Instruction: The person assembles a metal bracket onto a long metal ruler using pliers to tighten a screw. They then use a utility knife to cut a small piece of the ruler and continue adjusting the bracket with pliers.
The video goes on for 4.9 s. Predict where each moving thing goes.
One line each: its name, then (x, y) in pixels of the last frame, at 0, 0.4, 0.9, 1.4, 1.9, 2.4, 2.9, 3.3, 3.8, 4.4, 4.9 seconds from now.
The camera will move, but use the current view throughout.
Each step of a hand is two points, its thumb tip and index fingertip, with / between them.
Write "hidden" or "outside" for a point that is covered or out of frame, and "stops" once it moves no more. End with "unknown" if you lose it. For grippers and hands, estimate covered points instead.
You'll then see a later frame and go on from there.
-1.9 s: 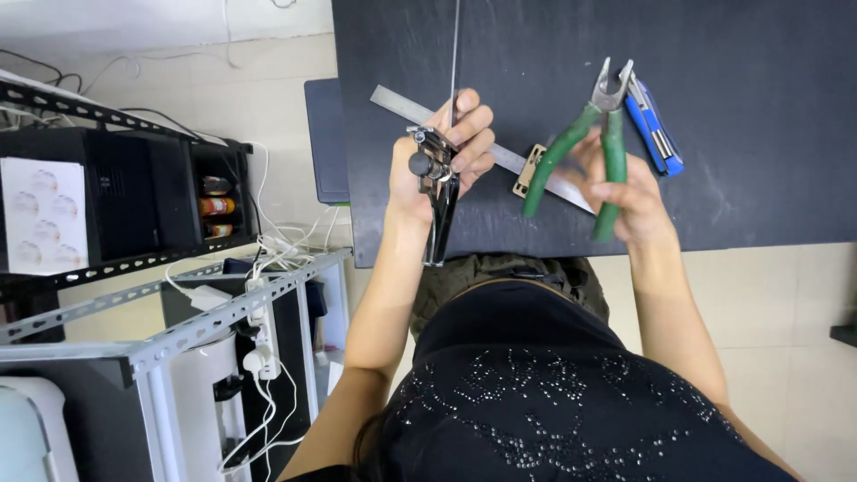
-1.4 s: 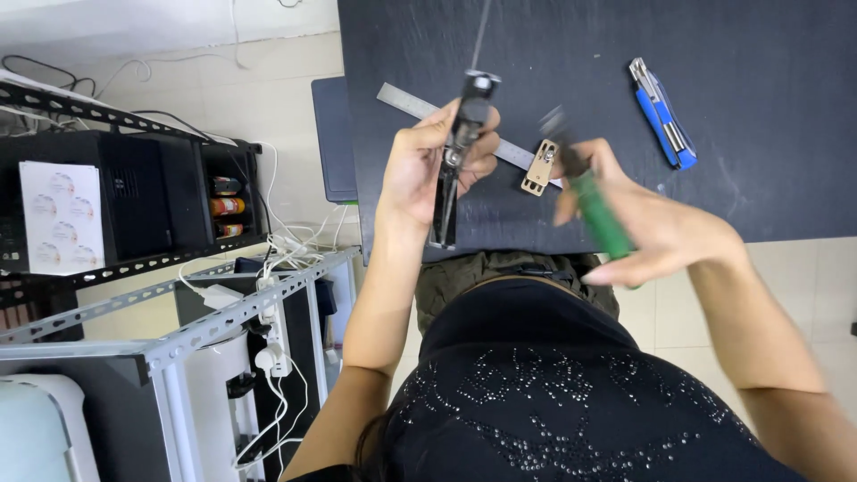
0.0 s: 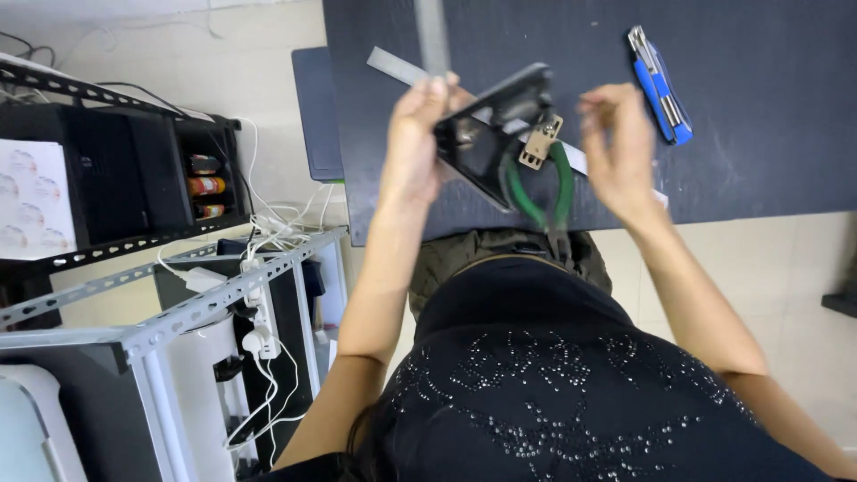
combination square with black head: (455, 114) (438, 123) (449, 131) (431, 125) (450, 122) (449, 129) (462, 132) (476, 143) (472, 138) (468, 139) (471, 130)
green-handled pliers: (544, 208) (544, 208) (549, 206) (623, 191) (560, 174) (531, 198) (529, 188) (529, 207) (536, 188) stops
left hand: (446, 84)/(461, 82) (423, 99)/(438, 99) (441, 107)/(451, 110) (423, 107)/(433, 109) (442, 98)/(454, 97) (437, 104)/(451, 102) (451, 109)/(466, 107) (470, 114)/(488, 114) (464, 111)/(481, 109) (459, 110)/(478, 110) (452, 104)/(469, 104)
right hand: (596, 119)/(593, 106) (570, 193)/(549, 189) (570, 190)/(560, 191) (640, 203)/(628, 200) (573, 231)/(542, 203) (545, 271)/(532, 216) (551, 249)/(531, 194) (553, 269)/(518, 199) (552, 206)/(534, 179) (541, 202)/(534, 188) (541, 204)/(534, 183)

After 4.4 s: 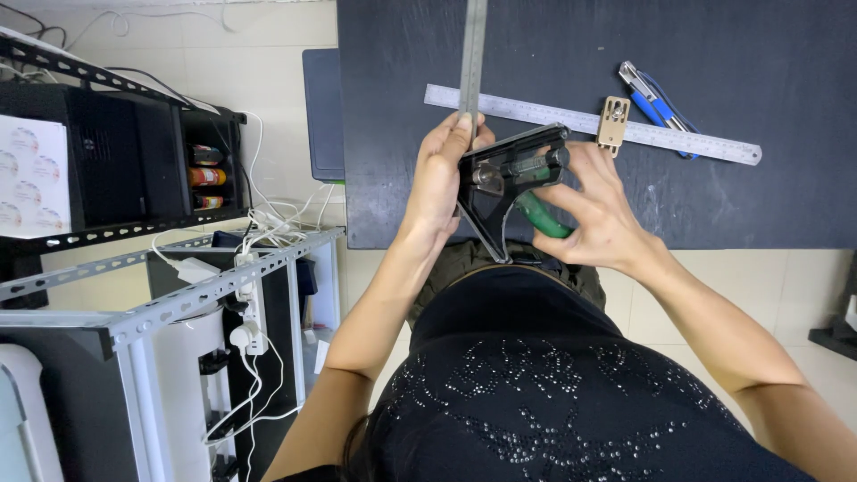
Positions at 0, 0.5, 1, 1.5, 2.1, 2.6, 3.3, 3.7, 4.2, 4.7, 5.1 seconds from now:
combination square with black head: (475, 147) (487, 133) (437, 18) (498, 31) stops
green-handled pliers: (533, 201) (537, 198) (583, 192) (596, 201) (596, 201) (587, 191) (627, 158) (580, 217) (576, 214) (599, 214) (571, 176)
long steel ruler: (591, 123) (591, 123) (591, 123) (591, 123) (560, 149) (511, 181) (476, 200) (488, 204) (483, 203) (494, 205) (474, 202)
slotted brass bracket: (613, 125) (613, 125) (613, 125) (613, 125) (600, 166) (533, 188) (506, 209) (527, 221) (524, 221) (535, 228) (514, 217)
left hand: (468, 118)/(487, 119) (462, 111)/(478, 112) (422, 29)/(418, 32) (531, 90)/(527, 74) (562, 166)/(554, 143) (491, 196)/(482, 169) (460, 211)/(453, 189) (472, 218)/(475, 194) (472, 216)/(485, 191) (488, 217)/(491, 196) (469, 217)/(479, 193)
right hand: (542, 215)/(536, 200) (541, 216)/(537, 196) (598, 219)/(596, 199) (617, 134)/(635, 134) (589, 147)/(607, 147) (590, 192)/(603, 172) (627, 208)/(617, 185) (617, 273)/(584, 225) (622, 256)/(579, 219) (616, 224)/(600, 236) (592, 189)/(581, 187)

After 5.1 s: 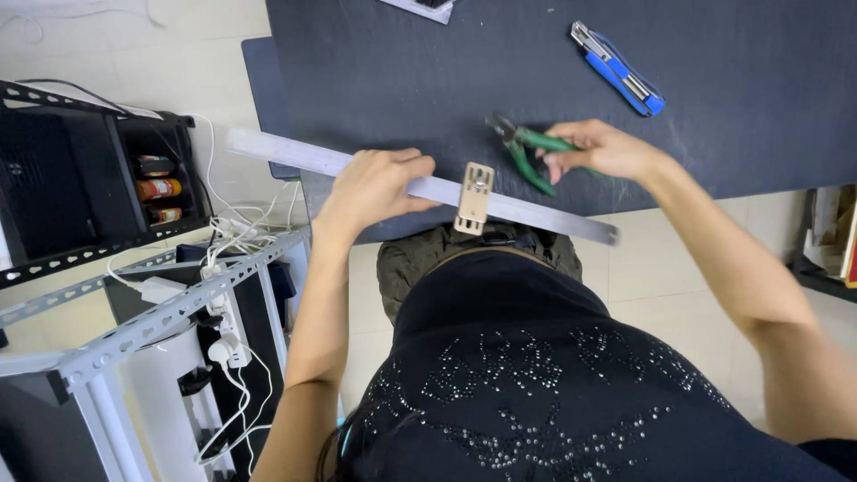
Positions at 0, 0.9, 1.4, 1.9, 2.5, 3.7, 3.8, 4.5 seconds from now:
green-handled pliers: (529, 147) (545, 135) (528, 190) (521, 175) (534, 172) (627, 180) stops
long steel ruler: (431, 187) (412, 185) (425, 182) (427, 184) (448, 192) (468, 163) (470, 165) (480, 168)
slotted brass bracket: (474, 198) (457, 194) (474, 195) (475, 195) (490, 208) (513, 159) (516, 161) (523, 169)
left hand: (429, 203)/(436, 176) (411, 204)/(417, 180) (424, 200)/(428, 176) (423, 199)/(430, 175) (444, 200)/(425, 182) (468, 171)/(434, 166) stops
right hand: (552, 159)/(541, 158) (546, 163)/(543, 157) (568, 252)/(530, 202) (576, 197)/(539, 170) (549, 145)/(526, 138) (501, 145)/(520, 131) (504, 145)/(521, 133) (524, 155)/(513, 152)

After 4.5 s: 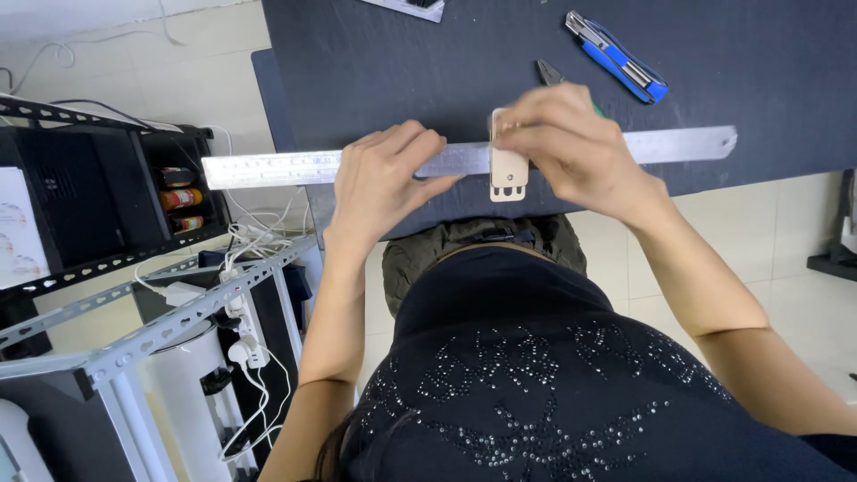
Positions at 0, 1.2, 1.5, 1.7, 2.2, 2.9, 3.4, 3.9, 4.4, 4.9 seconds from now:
long steel ruler: (469, 158) (475, 146) (460, 144) (458, 134) (442, 157) (418, 163) (419, 159) (418, 158) (423, 151) (430, 161)
slotted brass bracket: (509, 157) (532, 142) (561, 128) (559, 130) (552, 145) (553, 143) (554, 141) (552, 139) (548, 135) (524, 138)
left hand: (460, 165)/(427, 157) (459, 157)/(420, 146) (444, 153)/(400, 149) (451, 149)/(436, 120) (510, 156)/(512, 133) (508, 149)/(511, 131) (508, 147)/(515, 127) (506, 149)/(513, 125) (494, 160)/(512, 119) (464, 134)/(485, 65)
right hand: (510, 143)/(498, 140) (517, 188)/(508, 91) (550, 175)/(546, 78) (541, 170)/(551, 82) (540, 186)/(547, 114) (534, 189)/(569, 112) (536, 187)/(571, 109) (536, 185)/(570, 109) (530, 180)/(561, 106) (514, 182)/(530, 112)

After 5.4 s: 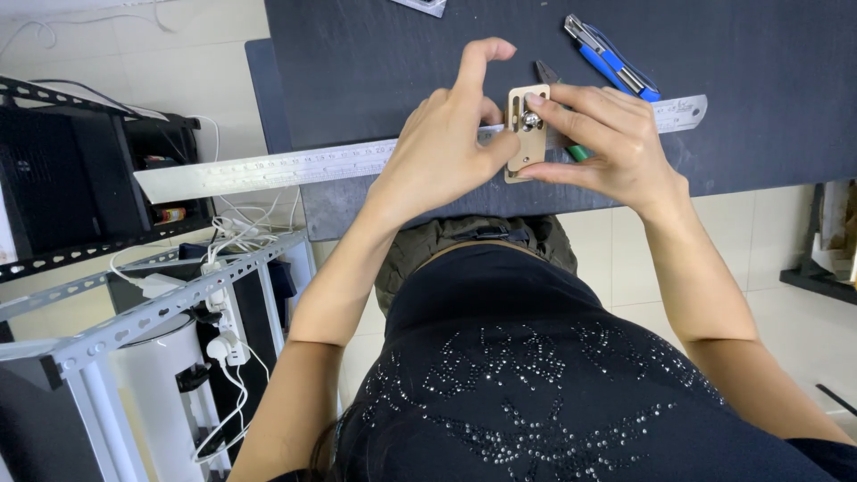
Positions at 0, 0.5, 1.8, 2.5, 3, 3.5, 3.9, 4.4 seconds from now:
green-handled pliers: (569, 131) (569, 131) (569, 131) (569, 131) (569, 131) (569, 131) (569, 131) (717, 68)
long steel ruler: (435, 150) (421, 156) (388, 169) (402, 180) (411, 172) (497, 200) (481, 179) (746, 6)
slotted brass bracket: (528, 134) (518, 134) (506, 144) (505, 126) (518, 166) (575, 135) (572, 189) (755, 102)
left hand: (496, 141)/(511, 59) (510, 145)/(499, 83) (491, 145)/(494, 101) (503, 139)/(495, 93) (492, 181)/(509, 119) (550, 173)/(560, 105) (544, 193)/(580, 147) (603, 100)/(591, 76)
right hand: (518, 176)/(534, 105) (526, 179)/(526, 98) (502, 122)/(532, 131) (496, 114)/(517, 128) (494, 152)/(517, 153) (560, 133)/(567, 156) (554, 210)/(586, 173) (722, 134)/(742, 131)

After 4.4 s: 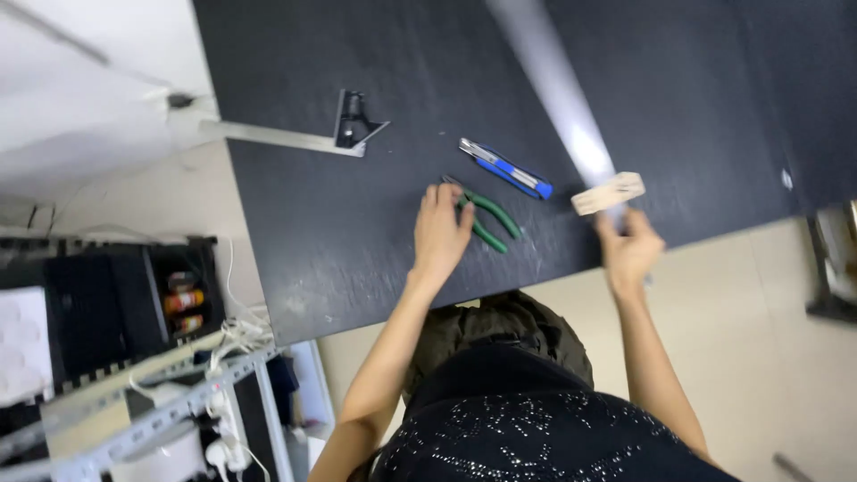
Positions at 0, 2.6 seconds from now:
long steel ruler: (576, 127) (575, 100)
slotted brass bracket: (607, 194) (583, 144)
left hand: (476, 213)/(461, 198) outside
right hand: (598, 219)/(614, 214) (449, 203)/(446, 191)

